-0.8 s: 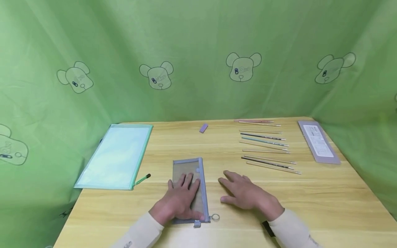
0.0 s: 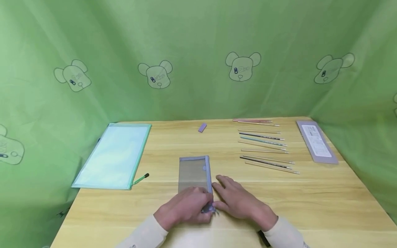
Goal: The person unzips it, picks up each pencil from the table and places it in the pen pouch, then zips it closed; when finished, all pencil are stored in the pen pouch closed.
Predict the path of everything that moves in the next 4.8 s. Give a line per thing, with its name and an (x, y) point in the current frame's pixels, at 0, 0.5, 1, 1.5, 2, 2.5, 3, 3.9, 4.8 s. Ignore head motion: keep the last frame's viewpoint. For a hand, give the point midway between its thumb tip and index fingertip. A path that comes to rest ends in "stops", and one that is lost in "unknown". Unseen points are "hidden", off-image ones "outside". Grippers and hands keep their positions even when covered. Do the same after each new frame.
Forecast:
gray mesh zipper pen pouch: (195, 183) (193, 174) (207, 163) (199, 167) (195, 172) (191, 171) (183, 166) (183, 156) (193, 160)
left hand: (219, 209) (215, 190) (215, 172) (211, 162) (203, 159) (195, 155) (180, 149) (159, 142) (191, 164)
right hand: (222, 191) (216, 187) (223, 168) (216, 155) (210, 154) (208, 153) (211, 151) (240, 141) (239, 146)

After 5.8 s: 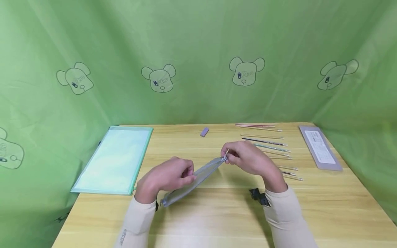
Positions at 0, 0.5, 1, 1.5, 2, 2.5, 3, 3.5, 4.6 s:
yellow pencil: (292, 178) (292, 178) (292, 178) (292, 178) (262, 167) (262, 173) (243, 174) (240, 176) (239, 176)
left hand: (201, 178) (196, 175) stops
right hand: (235, 157) (239, 153) (273, 164) (279, 169) (273, 164) (278, 171) (249, 170) (247, 169) (246, 170)

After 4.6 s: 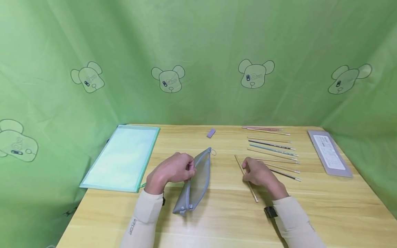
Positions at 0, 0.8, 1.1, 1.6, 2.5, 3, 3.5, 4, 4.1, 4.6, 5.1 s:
yellow pencil: (246, 178) (231, 177) (226, 178) (220, 177) (211, 178) hidden hidden hidden hidden hidden hidden
left hand: (201, 172) (201, 171) (203, 171) (205, 170) (212, 170) (209, 168) stops
right hand: (252, 173) (240, 171) (234, 172) (227, 171) (219, 168) (220, 167) (248, 157) (275, 161) (278, 164) (284, 173) (279, 171)

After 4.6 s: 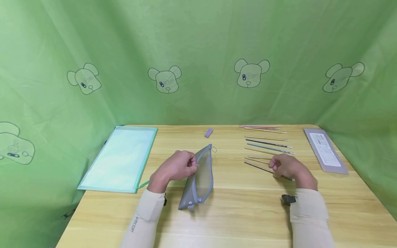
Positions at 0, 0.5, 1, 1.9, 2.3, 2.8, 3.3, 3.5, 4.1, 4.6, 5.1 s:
black pencil: (270, 172) (266, 170) (266, 173) (243, 171) (236, 162) (233, 167) (228, 173) (223, 173) (216, 175) (215, 178) hidden
right hand: (281, 171) (276, 169) (273, 171) (253, 170) (245, 160) (244, 164) (236, 170) (231, 170) (223, 168) (221, 169) (219, 167)

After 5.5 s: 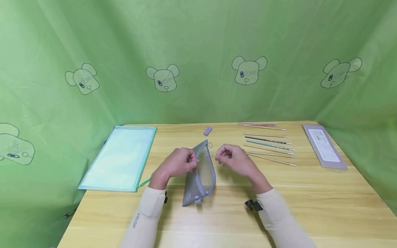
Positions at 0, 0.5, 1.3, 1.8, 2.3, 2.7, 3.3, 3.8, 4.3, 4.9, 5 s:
yellow pencil: (272, 154) (272, 154) (272, 154) (272, 154) (272, 155) (271, 155) (268, 162) stops
right hand: (227, 157) (259, 148) (281, 158) (285, 157) (288, 157) (286, 160) (275, 161) (275, 162) stops

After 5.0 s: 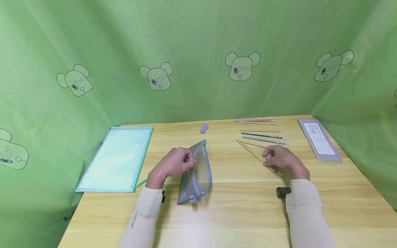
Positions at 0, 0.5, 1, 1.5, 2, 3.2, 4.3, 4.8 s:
yellow pencil: (260, 158) (259, 158) (254, 158) (248, 157) (248, 155) (251, 149) (233, 153) (226, 160)
yellow pencil: (262, 157) (261, 157) (257, 157) (249, 156) (250, 153) (253, 148) stops
right hand: (272, 160) (271, 161) (267, 161) (260, 161) (263, 159) (265, 156) (248, 159) (247, 166)

